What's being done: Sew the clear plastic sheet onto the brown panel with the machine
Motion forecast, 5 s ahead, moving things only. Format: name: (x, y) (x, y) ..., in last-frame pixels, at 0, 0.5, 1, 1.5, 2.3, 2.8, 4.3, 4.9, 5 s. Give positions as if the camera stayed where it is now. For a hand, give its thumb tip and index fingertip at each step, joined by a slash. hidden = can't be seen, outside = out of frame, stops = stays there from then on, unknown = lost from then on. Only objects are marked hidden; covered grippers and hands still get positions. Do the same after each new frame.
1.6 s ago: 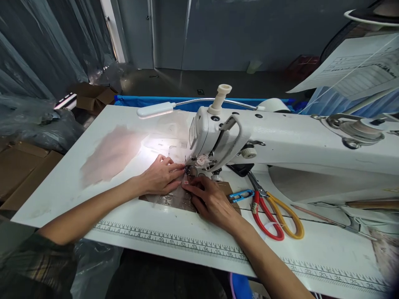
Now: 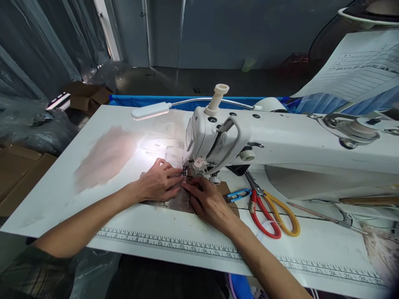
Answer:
sheer translucent sheet: (175, 188) (176, 181) (177, 182) (176, 181) (177, 185) (177, 180) (173, 167) (171, 163) (171, 161)
left hand: (179, 186)/(183, 180) (183, 181)/(179, 171) (176, 190)/(181, 188) (183, 185)/(181, 188) (179, 197)/(181, 196) (179, 198)/(181, 195) (182, 190)/(182, 174) (180, 186)/(182, 170) (179, 186)/(182, 170)
right hand: (192, 194)/(181, 184) (201, 185)/(193, 174) (200, 182)/(195, 180) (200, 181)/(192, 179) (195, 187)/(184, 178) (196, 189)/(183, 183) (199, 182)/(190, 180) (202, 178)/(202, 180) (202, 177)/(202, 180)

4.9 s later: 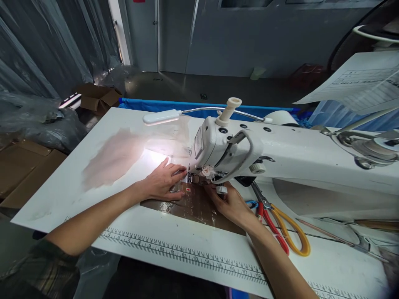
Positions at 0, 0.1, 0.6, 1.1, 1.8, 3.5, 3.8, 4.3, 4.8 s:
sheer translucent sheet: (177, 169) (177, 167) (179, 150) (176, 140) (179, 131) hidden hidden hidden hidden
sheer translucent sheet: hidden hidden hidden hidden (116, 156) (176, 266) (167, 221) (169, 208) (173, 210)
left hand: (184, 193)/(187, 176) (184, 192)/(187, 176) (184, 153)/(185, 153) (171, 143)/(174, 139) (116, 152)/(117, 154) (184, 218)/(178, 212) (159, 183)/(153, 180) (157, 174)/(156, 166) (178, 194)/(186, 193)
right hand: (208, 186)/(207, 188) (208, 185)/(207, 188) (206, 188)/(202, 186) (204, 190)/(198, 183) (201, 186)/(197, 177) unknown

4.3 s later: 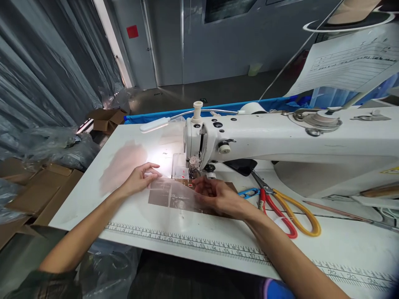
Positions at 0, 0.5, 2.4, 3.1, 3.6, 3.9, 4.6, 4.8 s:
sheer translucent sheet: (173, 202) (177, 204) (174, 192) (173, 192) (178, 193) stops
left hand: (159, 174)/(159, 169) (179, 189)/(186, 187) unknown
right hand: (198, 197)/(196, 187) (200, 189)/(196, 184) (191, 197)/(181, 191) (194, 198)/(182, 191) (195, 196)/(183, 179) (195, 195)/(183, 178) (194, 191)/(183, 183) (193, 189)/(184, 180)

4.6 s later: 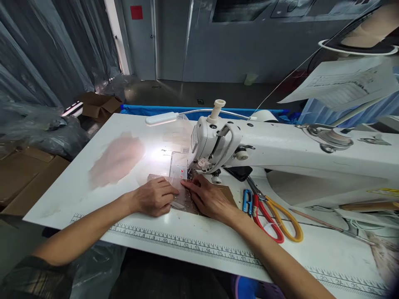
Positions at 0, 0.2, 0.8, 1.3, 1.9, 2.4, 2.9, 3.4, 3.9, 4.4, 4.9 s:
left hand: (169, 201)/(170, 203) (168, 203)/(168, 203) (177, 206)/(176, 207) (180, 208)/(177, 209) (178, 205)/(176, 207) (178, 205)/(176, 207) (178, 204)/(177, 206) (179, 204)/(178, 189) (180, 208)/(179, 185) (181, 204)/(181, 185) (185, 190)/(182, 180)
right hand: (192, 191)/(181, 182) (191, 189)/(181, 180) (195, 188)/(184, 176) (194, 194)/(182, 188) (196, 194)/(183, 187) (195, 195)/(182, 188) (195, 201)/(180, 197) (195, 201)/(180, 196) (195, 202)/(180, 197) (194, 201)/(180, 196) (195, 199)/(182, 192)

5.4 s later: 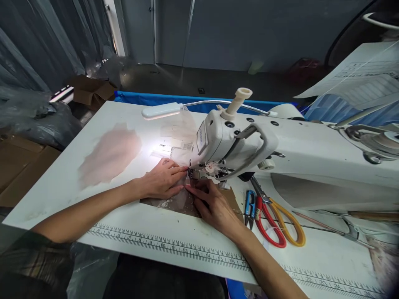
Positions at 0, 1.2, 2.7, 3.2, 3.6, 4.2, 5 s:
sheer translucent sheet: (178, 190) (179, 189) (178, 189) (180, 187) (179, 186) (179, 178) (180, 181)
left hand: (182, 186)/(187, 175) (183, 186)/(187, 176) (183, 188)/(188, 177) (184, 187)/(188, 183) (186, 186)/(186, 179) (188, 177)/(184, 168) (184, 179)/(185, 180)
right hand: (197, 197)/(184, 188) (196, 197)/(184, 187) (197, 196)/(184, 188) (196, 197)/(185, 187) (195, 194)/(185, 183) (206, 186)/(202, 184) (196, 196)/(184, 186)

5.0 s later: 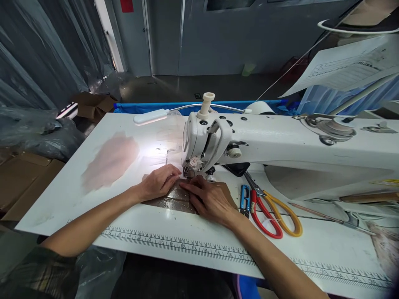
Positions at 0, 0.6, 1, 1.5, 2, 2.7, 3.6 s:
sheer translucent sheet: (175, 180) (178, 185) (178, 186) (176, 185) (177, 180) (175, 173) (171, 162)
left hand: (177, 177)/(179, 178) (179, 190)/(179, 191) (177, 199)/(180, 192) (177, 201)/(180, 193) (177, 197)/(181, 186) (179, 195)/(182, 176) (177, 180)/(182, 171)
right hand: (191, 194)/(180, 185) (193, 198)/(181, 194) (197, 187)/(186, 179) (193, 194)/(182, 187) (192, 190)/(183, 181) (199, 184)/(190, 179) (200, 178)/(203, 177)

